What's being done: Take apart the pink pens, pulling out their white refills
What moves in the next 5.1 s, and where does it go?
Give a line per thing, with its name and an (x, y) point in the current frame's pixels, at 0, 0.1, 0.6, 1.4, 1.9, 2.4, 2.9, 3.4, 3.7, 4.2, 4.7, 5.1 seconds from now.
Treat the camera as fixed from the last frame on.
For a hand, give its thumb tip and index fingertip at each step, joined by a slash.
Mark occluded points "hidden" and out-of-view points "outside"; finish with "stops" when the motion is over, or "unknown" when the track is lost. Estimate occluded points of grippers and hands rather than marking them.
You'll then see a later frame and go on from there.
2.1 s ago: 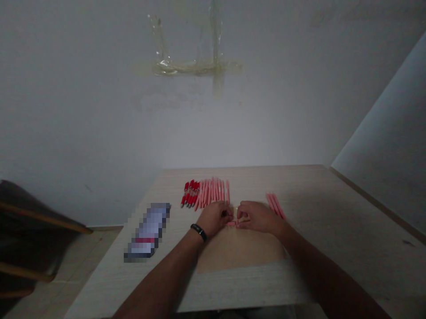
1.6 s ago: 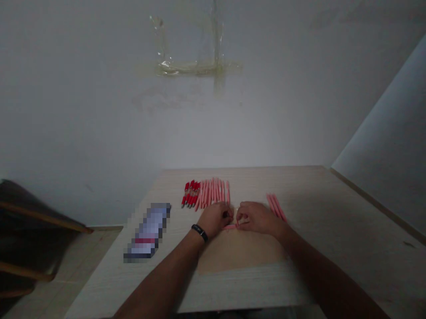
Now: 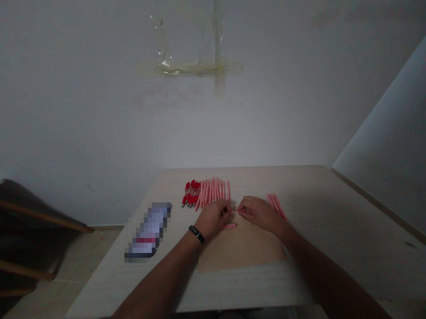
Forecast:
pink pen front section: (230, 226) (230, 226) (230, 226) (231, 226) (230, 215) (232, 215) (231, 212) (229, 211) (228, 210) (230, 211) stops
left hand: (228, 214)/(230, 214) (229, 214)/(230, 213) (232, 216)/(232, 216) (233, 228)/(225, 221) (230, 217)/(223, 217) (234, 216)/(227, 218) (234, 213)/(225, 218) (231, 212)/(224, 217) (230, 210)/(223, 216) (229, 213)/(226, 217) stops
right hand: (240, 213)/(240, 214) (240, 213)/(240, 213) (238, 218)/(237, 216) (242, 213)/(241, 213) (243, 212)/(241, 212) (241, 216)/(238, 215) (255, 218)/(256, 214) (253, 216)/(256, 215) (254, 212)/(253, 211) (251, 212)/(249, 210) (244, 214)/(244, 213) (241, 213)/(240, 214)

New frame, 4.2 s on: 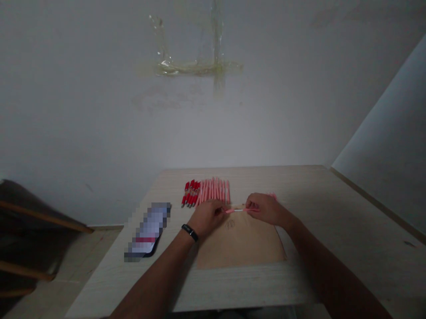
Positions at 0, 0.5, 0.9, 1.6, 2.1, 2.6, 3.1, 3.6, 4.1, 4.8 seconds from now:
pink pen with white refill: (247, 210) (239, 212) (237, 212) stops
right hand: (250, 212)/(249, 210) (243, 214)/(244, 212) (241, 213)/(239, 214) (243, 210)/(246, 212) (243, 212)/(245, 212) (243, 214)/(246, 211) (243, 212)/(245, 210) (243, 214)/(246, 211) stops

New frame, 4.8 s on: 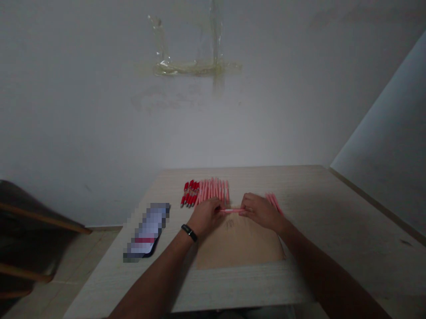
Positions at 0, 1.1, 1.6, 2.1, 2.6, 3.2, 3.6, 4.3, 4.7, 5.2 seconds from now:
pink pen with white refill: (235, 210) (228, 214) (231, 222) (231, 224) (231, 223) (232, 224) (230, 216) (243, 211) stops
left hand: (223, 214)/(222, 212) (226, 200)/(224, 208) (230, 206)/(230, 210) (232, 208)/(230, 211) (233, 207)/(231, 211) (234, 208)/(232, 212) (228, 201)/(228, 205) (228, 219)/(230, 211) (224, 234)/(230, 211) (224, 235)/(231, 211)
right hand: (239, 214)/(245, 213) (235, 220)/(235, 221) (233, 221)/(229, 199) (233, 222)/(229, 201) (233, 222)/(230, 201) (233, 223)/(230, 203) (233, 215)/(231, 212) (236, 217)/(237, 215) (235, 218)/(233, 217) (236, 216)/(237, 216)

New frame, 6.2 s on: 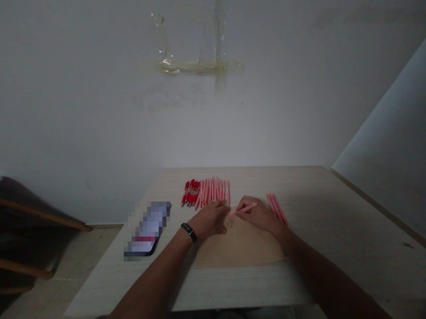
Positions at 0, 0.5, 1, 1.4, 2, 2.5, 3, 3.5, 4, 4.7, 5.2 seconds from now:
pink pen with white refill: (246, 208) (249, 208) (250, 207) (252, 206) (251, 205) (245, 206) (240, 205) (238, 218) stops
left hand: (225, 235)/(231, 214) (225, 234)/(231, 215) (225, 234)/(232, 215) (226, 234)/(232, 214) (227, 232)/(232, 214) (236, 213)/(231, 215) (238, 221)/(236, 220) (242, 225)/(242, 228) stops
right hand: (238, 214)/(240, 214) (240, 213)/(243, 214) (242, 213)/(244, 214) (244, 212)/(245, 214) (241, 209)/(243, 210) (235, 214)/(237, 212) (245, 199)/(243, 191) (238, 206)/(236, 198) stops

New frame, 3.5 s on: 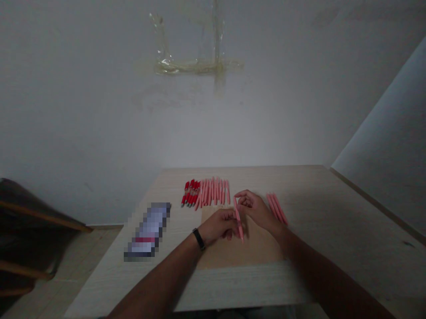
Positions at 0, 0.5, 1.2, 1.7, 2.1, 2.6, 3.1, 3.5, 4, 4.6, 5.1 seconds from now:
pink pen with white refill: (238, 218) (239, 222) (238, 221) (238, 220) (238, 220) (239, 222) (239, 220) (242, 219) (260, 204) (286, 207) (283, 206)
right hand: (238, 206)/(236, 198) (238, 208)/(237, 199) (238, 207)/(236, 198) (238, 207)/(236, 197) (238, 208)/(236, 198) (238, 208)/(236, 200) (237, 208)/(236, 196) (239, 206)/(238, 195) (257, 194)/(254, 185) (283, 197)/(278, 191) (282, 197)/(277, 192)

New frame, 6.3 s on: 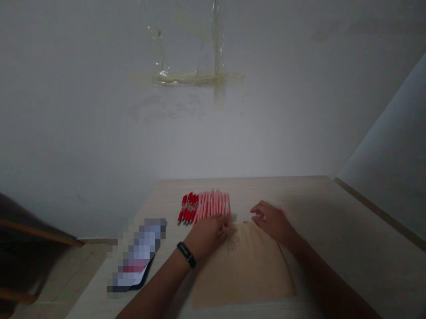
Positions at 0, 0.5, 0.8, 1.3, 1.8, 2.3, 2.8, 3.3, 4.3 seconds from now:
pink pen: (229, 206) (229, 206) (229, 206) (229, 206) (236, 205) (226, 222) (227, 226) (232, 221) (236, 227)
left hand: (227, 233)/(228, 229) (226, 231)/(224, 232) (225, 238)/(223, 237) (223, 238)/(222, 236) (226, 237)/(223, 236) (224, 218)/(223, 226) (227, 220)/(225, 228) (228, 226)/(227, 226) (228, 233)/(226, 237)
right hand: (255, 218)/(252, 214) (246, 226)/(243, 225) (242, 225)/(243, 227) (228, 218)/(231, 217) (243, 219)/(244, 222) (241, 239)/(243, 238) (243, 231)/(246, 233) stops

